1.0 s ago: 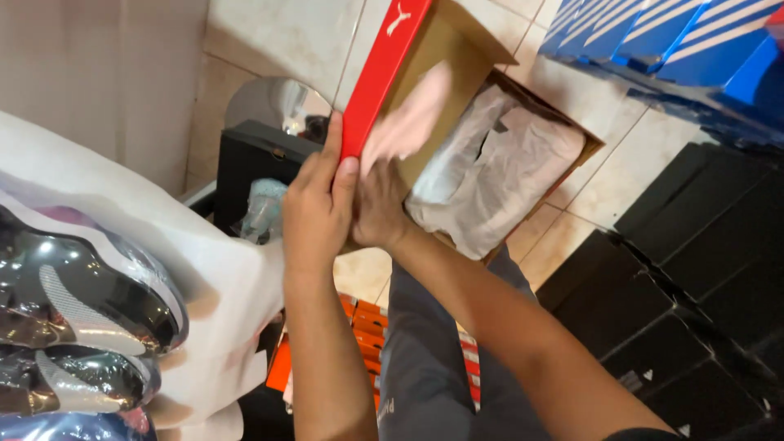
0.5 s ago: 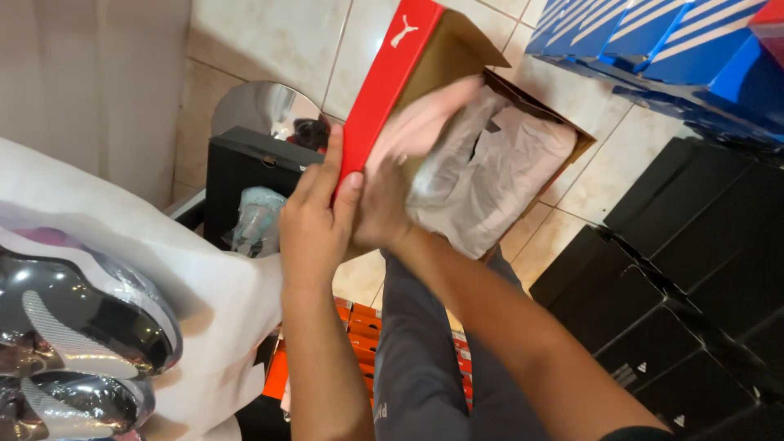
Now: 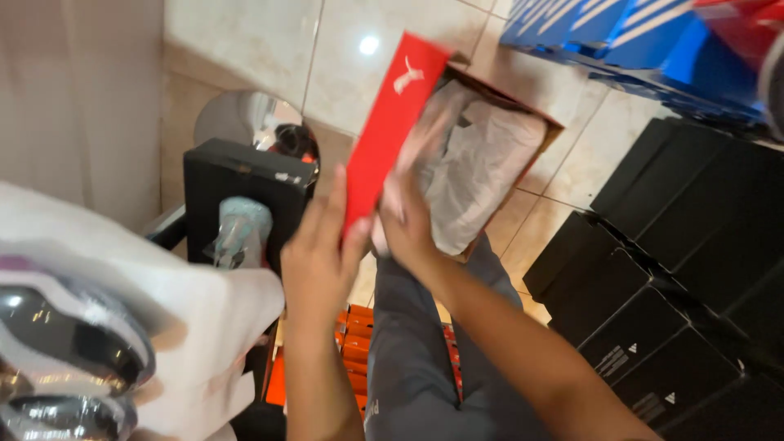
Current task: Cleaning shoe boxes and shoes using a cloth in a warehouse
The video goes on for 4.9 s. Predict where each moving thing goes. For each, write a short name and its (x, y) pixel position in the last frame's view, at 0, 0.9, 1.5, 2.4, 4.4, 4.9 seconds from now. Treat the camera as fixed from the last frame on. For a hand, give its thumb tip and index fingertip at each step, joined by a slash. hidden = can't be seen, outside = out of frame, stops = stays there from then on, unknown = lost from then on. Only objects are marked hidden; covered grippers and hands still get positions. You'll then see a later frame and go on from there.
red Puma shoe box: (443, 147) (486, 201) outside outside (667, 428) (640, 404)
pink cloth: (410, 165) (510, 287) outside outside (624, 389) (604, 369)
left hand: (375, 224)/(357, 180) (443, 228)/(417, 185) outside outside unknown
right hand: (387, 197)/(406, 169) (483, 263)/(487, 231) outside outside (629, 403)/(617, 389) (606, 380)/(600, 375)

